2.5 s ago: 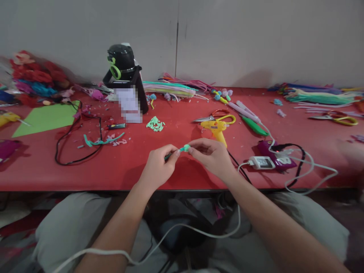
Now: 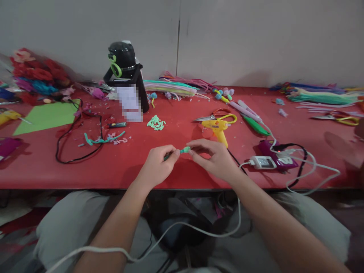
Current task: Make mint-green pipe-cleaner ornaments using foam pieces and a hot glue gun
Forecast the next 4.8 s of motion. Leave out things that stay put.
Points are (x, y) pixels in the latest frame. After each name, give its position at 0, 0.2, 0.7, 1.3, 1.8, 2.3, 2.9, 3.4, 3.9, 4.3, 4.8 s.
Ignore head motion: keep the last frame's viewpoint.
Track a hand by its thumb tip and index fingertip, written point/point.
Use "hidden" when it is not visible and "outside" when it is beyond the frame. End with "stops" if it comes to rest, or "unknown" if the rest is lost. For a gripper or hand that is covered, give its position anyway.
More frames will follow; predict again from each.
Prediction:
mint-green pipe-cleaner ornament: (183, 151) (182, 151) (183, 151) (175, 146) (169, 146) (169, 147) (168, 146) (166, 144) (167, 147) (145, 134) (140, 133)
yellow hot glue gun: (217, 127) (217, 127) (217, 127) (217, 127) (202, 143) (201, 144) (200, 144) (207, 139) (217, 127) stops
left hand: (181, 151)/(175, 163) (180, 150)/(175, 163) (181, 151)/(175, 162) (172, 148)/(171, 154) (166, 149)/(166, 154) (166, 149)/(166, 153) (167, 149)/(166, 153) (164, 147)/(162, 155) (163, 149)/(162, 156) (142, 137)/(142, 144) (137, 137)/(136, 145)
right hand: (189, 152)/(185, 148) (191, 152)/(185, 150) (190, 153)/(184, 149) (211, 139)/(223, 142) (193, 150)/(198, 156) (191, 151)/(195, 155) (191, 151)/(193, 155) (198, 145)/(198, 143) (216, 119)/(226, 109) (165, 132)/(163, 132) (159, 130)/(157, 130)

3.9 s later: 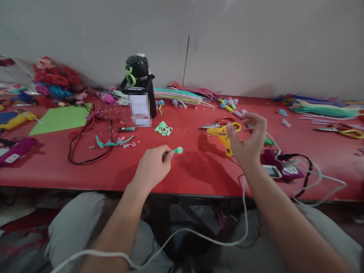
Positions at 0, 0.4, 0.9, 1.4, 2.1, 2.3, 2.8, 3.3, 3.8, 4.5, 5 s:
mint-green pipe-cleaner ornament: (176, 151) (156, 138) (152, 137) (154, 138) (165, 139) (179, 141) (190, 147) (188, 147) (191, 148) (189, 147) (190, 150)
small mint-green foam piece: hidden hidden hidden hidden (182, 140) (190, 150) (192, 155) (191, 154) (193, 154) (201, 149) (198, 148)
left hand: (172, 153)/(171, 159) (153, 141)/(152, 148) (148, 140)/(147, 149) (150, 141)/(150, 148) (164, 142)/(162, 152) (178, 144)/(176, 153) (190, 151)/(188, 159) (188, 150)/(186, 160) (191, 151)/(188, 161) (187, 151)/(184, 158) (188, 154)/(186, 158)
right hand: (224, 126)/(234, 118) (172, 136)/(170, 136) (166, 134)/(165, 135) (170, 135)/(169, 136) (180, 140)/(182, 142) (190, 149)/(193, 153) (194, 153)/(193, 159) (194, 153)/(194, 157) (193, 155)/(193, 160) (202, 148)/(204, 153) (198, 148)/(199, 153)

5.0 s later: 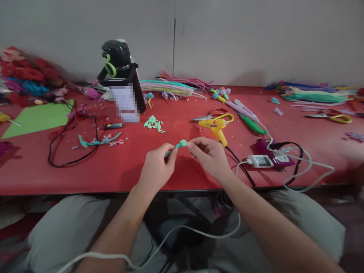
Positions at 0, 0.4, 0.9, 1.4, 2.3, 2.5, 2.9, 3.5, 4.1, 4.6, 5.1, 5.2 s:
mint-green pipe-cleaner ornament: (179, 146) (179, 146) (180, 147) (180, 147) (180, 148) (176, 147) (174, 146) (165, 145) stops
yellow hot glue gun: (214, 126) (214, 126) (214, 126) (214, 126) (214, 126) (214, 126) (214, 126) (204, 131) (199, 145) (197, 145) (198, 145) (200, 144)
left hand: (177, 150)/(176, 155) (177, 151)/(176, 156) (176, 150)/(176, 156) (177, 149)/(176, 156) (176, 150)/(176, 157) (172, 149)/(170, 158) (171, 148)/(168, 157) (164, 148)/(164, 153) (162, 148)/(162, 152) (162, 148)/(163, 152) (160, 147)/(161, 152) (160, 146)/(160, 152)
right hand: (187, 143)/(188, 149) (185, 144)/(187, 150) (186, 145)/(188, 150) (189, 145)/(189, 143) (189, 149)/(188, 147) (199, 141)/(201, 148) (215, 140)/(228, 142) (195, 142)/(195, 142) (188, 151)/(194, 160) (187, 152)/(187, 156) (188, 152)/(185, 150) (191, 150)/(188, 146)

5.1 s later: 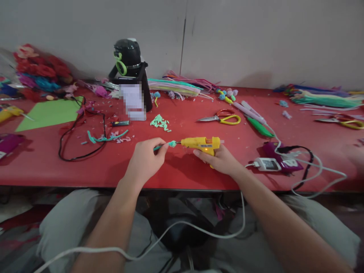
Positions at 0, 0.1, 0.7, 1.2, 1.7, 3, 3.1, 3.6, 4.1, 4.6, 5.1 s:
mint-green pipe-cleaner ornament: (169, 144) (170, 142) (167, 144) (158, 143) (161, 140) (184, 142) (184, 142) (182, 143) (182, 146) stops
yellow hot glue gun: (205, 145) (207, 143) (219, 128) stops
small mint-green foam piece: hidden hidden hidden hidden (177, 129) (184, 150) (185, 149) (185, 151) (190, 144) stops
left hand: (167, 145)/(167, 150) (167, 144)/(167, 150) (163, 146)/(164, 150) (154, 145)/(156, 150) (158, 142)/(158, 150) (182, 147)/(180, 159) (182, 147)/(179, 159) (179, 146)/(177, 157) (177, 150)/(181, 151) stops
right hand: (194, 151)/(191, 149) (198, 150)/(194, 146) (195, 125)/(194, 123) (163, 130)/(166, 132) (175, 130)/(175, 129) (184, 151)/(184, 158) (183, 151)/(183, 158) (187, 149)/(188, 154) (192, 143)/(193, 149) (189, 144)/(190, 150) (189, 145)/(191, 150)

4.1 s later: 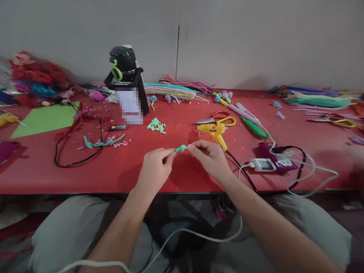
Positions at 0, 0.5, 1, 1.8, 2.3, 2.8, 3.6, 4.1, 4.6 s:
left hand: (174, 153)/(178, 154) (175, 153)/(179, 157) (175, 153)/(179, 156) (174, 153)/(178, 156) (172, 153)/(176, 157) (175, 155)/(178, 159) (175, 154)/(178, 155) (175, 153)/(173, 152) (173, 153)/(172, 150)
right hand: (188, 146)/(189, 152) (185, 147)/(186, 153) (186, 148)/(187, 153) (185, 149)/(188, 156) (190, 145)/(193, 151) (184, 152)/(185, 152) stops

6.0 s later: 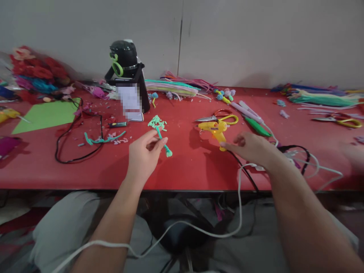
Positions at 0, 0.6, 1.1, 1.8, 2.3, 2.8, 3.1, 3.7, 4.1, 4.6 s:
mint-green pipe-cleaner ornament: (164, 144) (160, 144) (160, 144) (159, 142) (155, 130) (150, 127) (155, 130) (170, 136) (174, 140) (176, 142)
yellow hot glue gun: (216, 128) (202, 144) (194, 150) (194, 151) (211, 126) stops
left hand: (167, 139)/(162, 143) (164, 139)/(159, 144) (161, 138)/(157, 128) (159, 137)/(153, 125) (154, 123)/(149, 113) (151, 120)/(145, 117) (157, 124)/(150, 120) (174, 130)/(167, 127) (177, 132)/(170, 130) (180, 134)/(173, 131)
right hand: (219, 144)/(232, 148) (192, 153)/(192, 153) (186, 159)/(181, 153) (186, 160)/(181, 153) (200, 134)/(210, 131) (163, 131)/(165, 131) (170, 132)/(168, 133) (187, 145)/(187, 147) (188, 144)/(187, 145) (186, 145)/(183, 148)

